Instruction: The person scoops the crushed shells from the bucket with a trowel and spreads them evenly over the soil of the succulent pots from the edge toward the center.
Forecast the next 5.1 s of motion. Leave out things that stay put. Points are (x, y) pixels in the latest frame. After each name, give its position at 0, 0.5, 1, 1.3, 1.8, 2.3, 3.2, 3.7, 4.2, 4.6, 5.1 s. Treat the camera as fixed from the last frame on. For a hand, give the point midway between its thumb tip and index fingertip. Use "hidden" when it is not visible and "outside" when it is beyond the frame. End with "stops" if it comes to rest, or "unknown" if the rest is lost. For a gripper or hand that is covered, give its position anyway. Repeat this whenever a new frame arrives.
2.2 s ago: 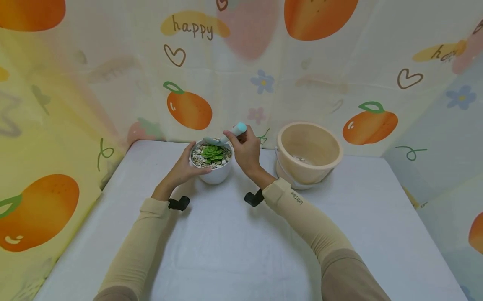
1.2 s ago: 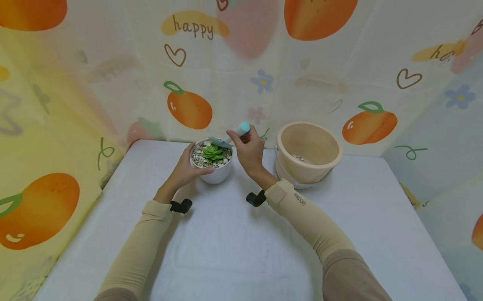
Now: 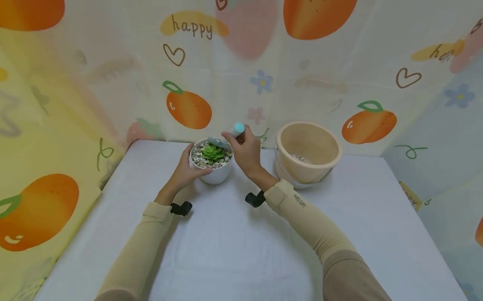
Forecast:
light blue trowel: (227, 137) (230, 137) (230, 136) (232, 135) (230, 134) (226, 135) (227, 135) (229, 134) (234, 134) (240, 132) (250, 132)
right hand: (223, 133) (226, 132) (226, 130) (229, 127) (228, 126) (226, 127) (227, 128) (232, 124) (237, 122) (244, 120) (255, 119)

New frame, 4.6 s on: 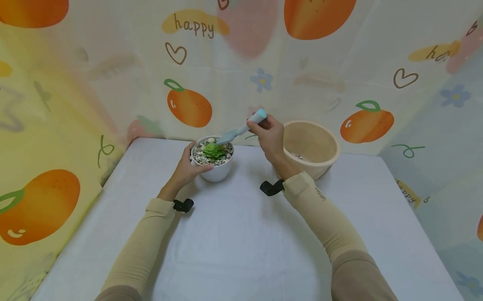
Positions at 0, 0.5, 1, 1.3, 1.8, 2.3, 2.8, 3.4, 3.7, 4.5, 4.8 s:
light blue trowel: (241, 130) (250, 130) (265, 129) (277, 127) (300, 121) (319, 120) (321, 126) (314, 133) (309, 137) (304, 141) (306, 144)
right hand: (245, 119) (256, 118) (272, 116) (285, 114) (311, 109) (332, 107) (333, 113) (318, 122) (311, 127) (302, 135) (307, 138)

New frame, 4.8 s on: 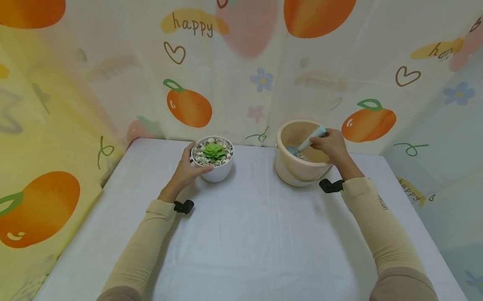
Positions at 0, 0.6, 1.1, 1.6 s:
right hand: (308, 137) (314, 142) (320, 140) (323, 140)

